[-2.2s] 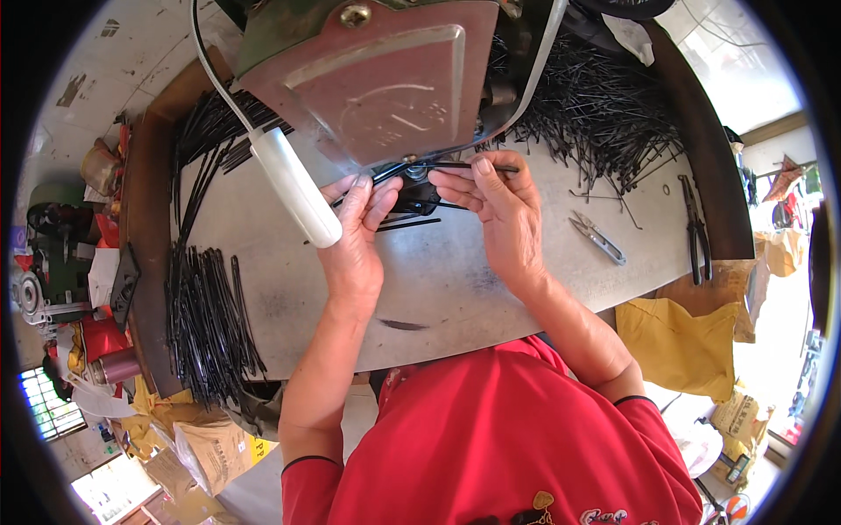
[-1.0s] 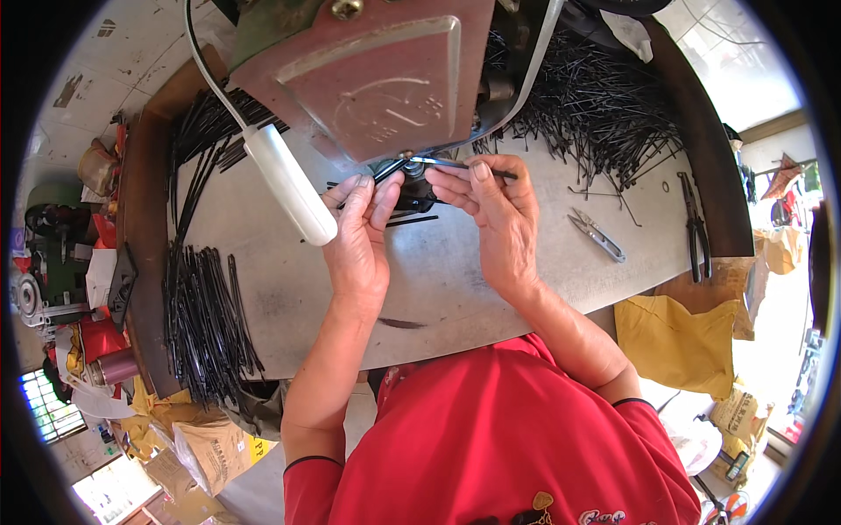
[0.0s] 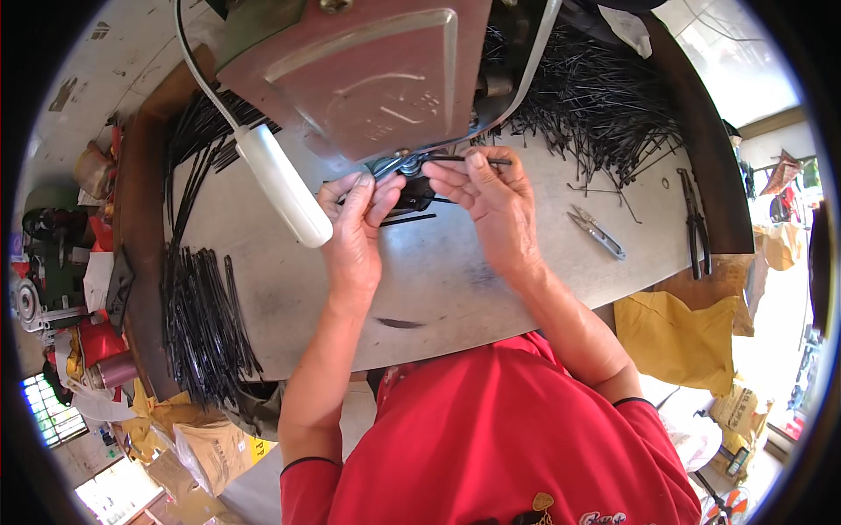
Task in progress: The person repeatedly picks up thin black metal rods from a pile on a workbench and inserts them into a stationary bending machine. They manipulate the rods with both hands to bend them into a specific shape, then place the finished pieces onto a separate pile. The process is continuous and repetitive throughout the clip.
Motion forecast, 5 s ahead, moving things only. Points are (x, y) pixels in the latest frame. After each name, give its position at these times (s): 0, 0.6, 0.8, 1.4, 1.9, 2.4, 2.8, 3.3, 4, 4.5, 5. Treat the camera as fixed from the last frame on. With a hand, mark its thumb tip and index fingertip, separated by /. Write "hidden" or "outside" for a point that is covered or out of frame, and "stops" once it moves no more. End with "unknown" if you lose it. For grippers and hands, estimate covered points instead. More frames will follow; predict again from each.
black folding umbrella rib assembly: (389, 165) (386, 167) (388, 159) (353, 240) (362, 261) (410, 256) (398, 248) (395, 247) (398, 248) (391, 247) (398, 247)
long thin black rod: hidden hidden hidden hidden hidden (504, 281) (466, 266) (467, 261) (465, 250) (482, 244) (477, 248)
left hand: (363, 179)/(358, 180) (361, 173)/(353, 174) (360, 165)/(348, 159) (294, 180)/(307, 175) (314, 188)/(323, 175) (402, 177)/(400, 172) (400, 167)/(397, 164) stops
right hand: (481, 156)/(471, 155) (480, 150)/(466, 152) (484, 126)/(462, 133) (591, 163)/(589, 154) (647, 184)/(641, 172) (453, 190)/(456, 189) (426, 174)/(422, 183) (426, 171)/(418, 177) (424, 167)/(415, 173) (424, 168)/(422, 178) (424, 166)/(421, 178)

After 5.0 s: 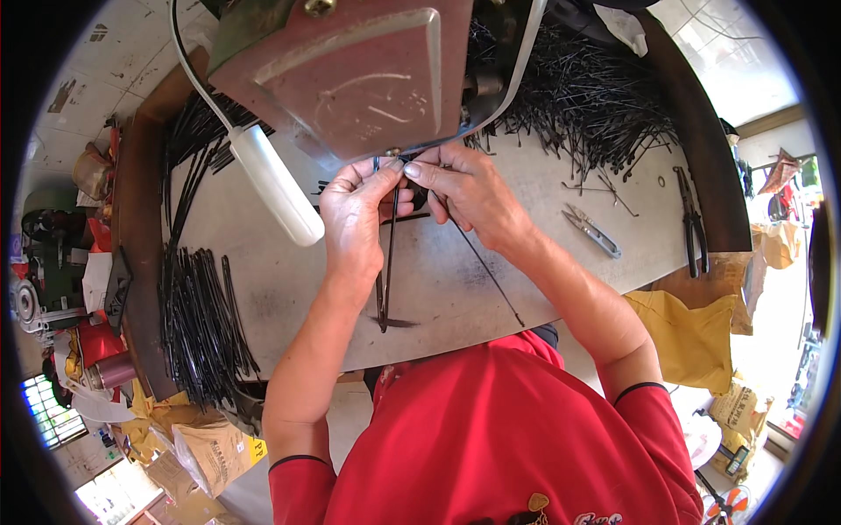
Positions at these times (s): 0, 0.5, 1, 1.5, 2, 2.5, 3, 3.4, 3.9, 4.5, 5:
black folding umbrella rib assembly: (390, 247) (426, 255) (435, 248) (429, 241) (386, 279) (349, 294) (239, 308) stops
long thin black rod: (470, 247) (476, 258) (478, 249) (484, 239) (395, 305) (350, 327) hidden hidden hidden hidden hidden
short black metal strut: (395, 220) (395, 220) (395, 220) (395, 220) (395, 220) (395, 220) (395, 220) (399, 226) (378, 232) (379, 196) (380, 197)
small hooked wire: hidden hidden hidden hidden hidden hidden hidden (484, 171) (496, 182) (419, 181) (418, 181)
left hand: (395, 163)/(391, 164) (412, 186)/(397, 194) (412, 177)/(393, 184) (409, 165)/(391, 173) (373, 196)/(379, 200) (331, 230)/(349, 229) (349, 250)/(351, 236) (391, 226)/(394, 218) (377, 230)/(380, 211) (386, 175)/(386, 160) (385, 179)/(388, 162)
right hand: (416, 166)/(414, 178) (436, 192)/(427, 195) (434, 186)/(424, 194) (425, 176)/(420, 186) (472, 357)/(469, 337) (681, 518)/outside (471, 216)/(479, 210) (511, 185)/(513, 181) (515, 205)/(510, 193) (433, 197)/(430, 178) (432, 194)/(429, 174)

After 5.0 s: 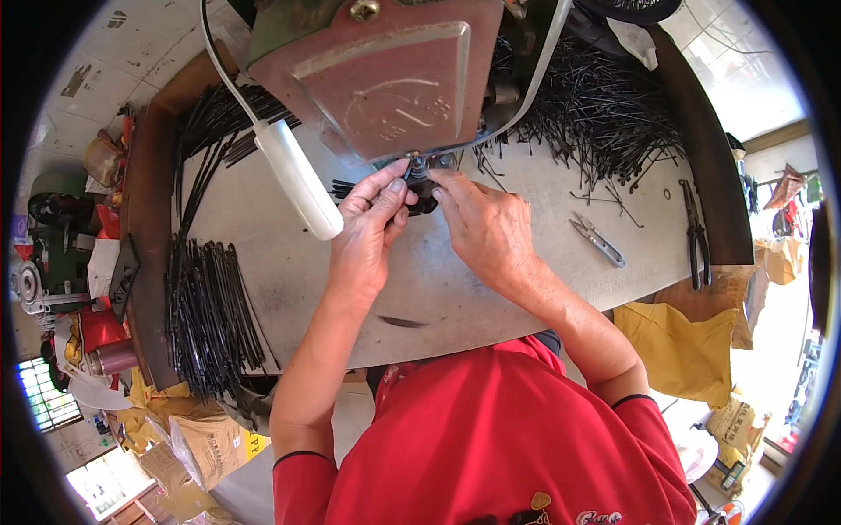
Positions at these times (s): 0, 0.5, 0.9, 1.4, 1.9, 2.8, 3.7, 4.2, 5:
short black metal strut: (394, 198) (398, 200) (394, 194) (394, 193) (399, 196) (444, 211) (481, 245) (451, 203) (449, 204)
small hooked wire: (432, 185) (432, 185) (431, 185) (430, 183) (429, 186) hidden (458, 233) (427, 177) (428, 176)
long black channel rib: hidden hidden hidden hidden hidden (250, 143) (260, 186) (381, 252) (404, 239)
left hand: (400, 182)/(403, 165) (404, 186)/(408, 168) (403, 184)/(406, 166) (403, 184)/(405, 166) (406, 185)/(409, 168) (424, 211)/(427, 199) (290, 178)/(290, 158) (394, 189)/(391, 172) (407, 184)/(405, 168)
right hand: (445, 198)/(443, 178) (445, 197)/(446, 185) (439, 195)/(443, 184) (441, 194)/(442, 183) (439, 196)/(441, 186) (469, 213)/(458, 197) (477, 253)/(476, 242) (442, 189)/(430, 191) (440, 188)/(430, 185)

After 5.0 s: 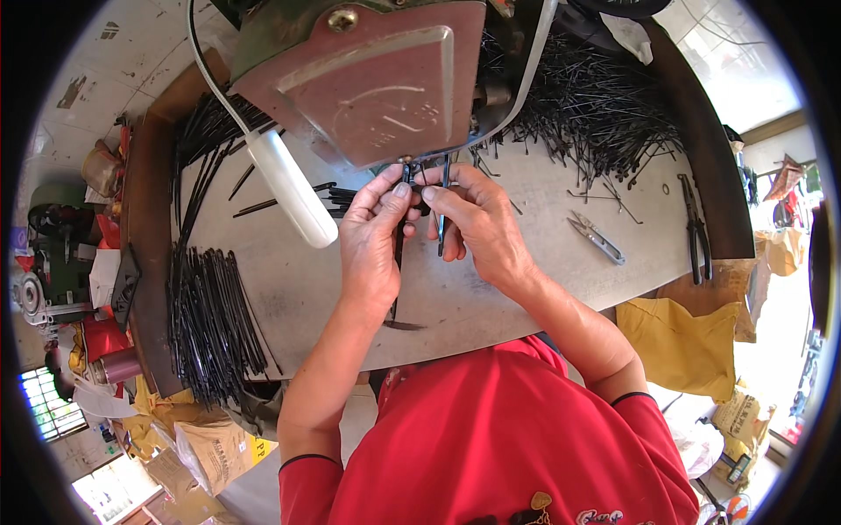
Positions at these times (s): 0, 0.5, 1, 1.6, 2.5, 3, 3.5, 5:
short black metal strut: (443, 207) (443, 208) (439, 207) (449, 202) (467, 163) stops
long black channel rib: (399, 244) (402, 243) (405, 244) (386, 259) (371, 199) (356, 191) (360, 191) (365, 185)
left hand: (403, 188)/(400, 171) (403, 190)/(400, 171) (405, 191)/(400, 170) (401, 183)/(397, 180) (361, 207)/(351, 196) (371, 181)/(362, 180) (367, 184)/(358, 182) (369, 180)/(367, 176)
right hand: (435, 191)/(425, 188) (436, 189)/(424, 188) (433, 190)/(422, 189) (434, 185)/(429, 196) (470, 155)/(462, 161) (484, 151)/(466, 155) (480, 148)/(466, 153) (484, 155)/(469, 157)

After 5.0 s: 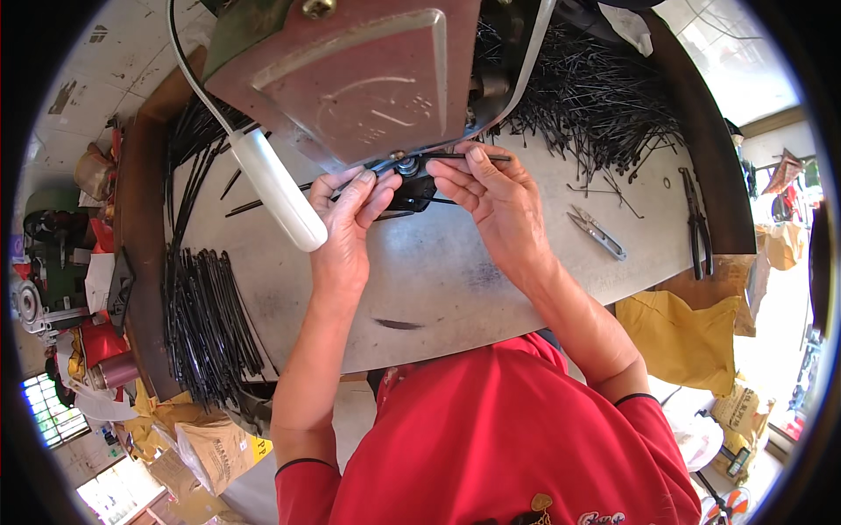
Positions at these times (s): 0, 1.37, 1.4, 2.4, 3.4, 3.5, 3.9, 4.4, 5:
short black metal strut: (469, 156) hidden hidden hidden hidden hidden hidden hidden (416, 299)
long black channel rib: (356, 182) (362, 222) (354, 232) (391, 253) (390, 249) (390, 249) (378, 249) (389, 251) (432, 259)
long thin black rod: hidden hidden hidden (467, 267) (465, 256) (464, 252) (484, 243) (481, 248) (480, 259)
left hand: (362, 176)/(360, 172) (298, 180)/(309, 169) (297, 179)/(308, 171) (395, 172)/(390, 164) (400, 171)/(395, 165) (401, 170)/(397, 164) (398, 167)/(394, 162) (399, 167)/(394, 166) (418, 190)/(403, 191)
right hand: (481, 148)/(466, 151) (582, 173)/(581, 162) (604, 175)/(601, 164) (424, 180)/(426, 187) (421, 172)/(414, 177) (420, 172)/(414, 177) (421, 170)/(423, 181) (420, 168)/(419, 178) (441, 198)/(433, 204)

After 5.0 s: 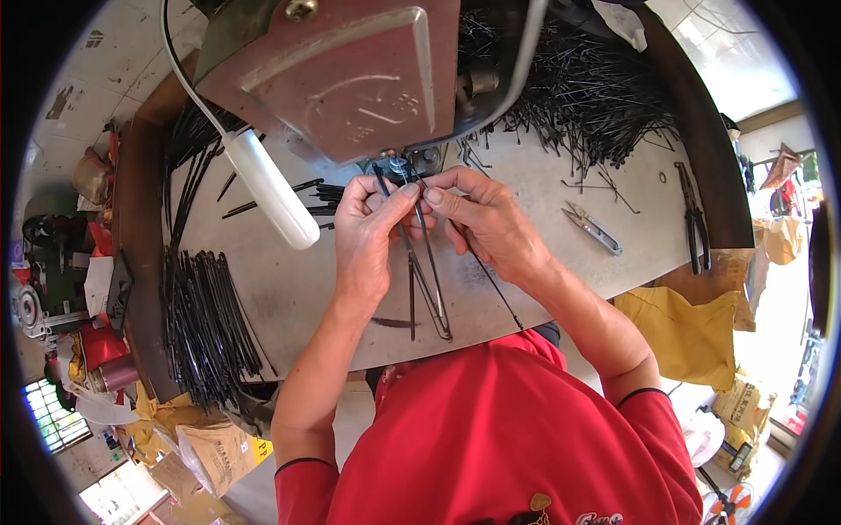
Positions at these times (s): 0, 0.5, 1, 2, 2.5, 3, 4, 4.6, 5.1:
short black metal strut: (411, 297) (420, 277) (424, 279) (290, 346) (304, 353) hidden hidden hidden (359, 359)
long black channel rib: (426, 256) (433, 241) (437, 239) (265, 311) (287, 320) (242, 311) (240, 315) (330, 313) (332, 318)
long thin black rod: (474, 256) (477, 236) (467, 243) hidden hidden hidden hidden (349, 306) (345, 282)
small hooked wire: hidden hidden hidden hidden (484, 202) (475, 214) (482, 229) (488, 211) (488, 211)
left hand: (411, 187)/(396, 189) (407, 169)/(391, 172) (405, 175)/(389, 179) (247, 243)/(259, 239) (272, 261)/(284, 253) (316, 239)/(318, 229) (238, 307)/(233, 306) (294, 276)/(307, 278) (304, 276)/(317, 285)
right hand: (435, 195)/(427, 201) (429, 173)/(420, 182) (426, 178)/(416, 188) (519, 192)/(504, 181) (507, 202)/(511, 198) (494, 217)/(494, 211) (491, 222)/(482, 204) (355, 313)/(362, 313) (367, 292)/(373, 307)

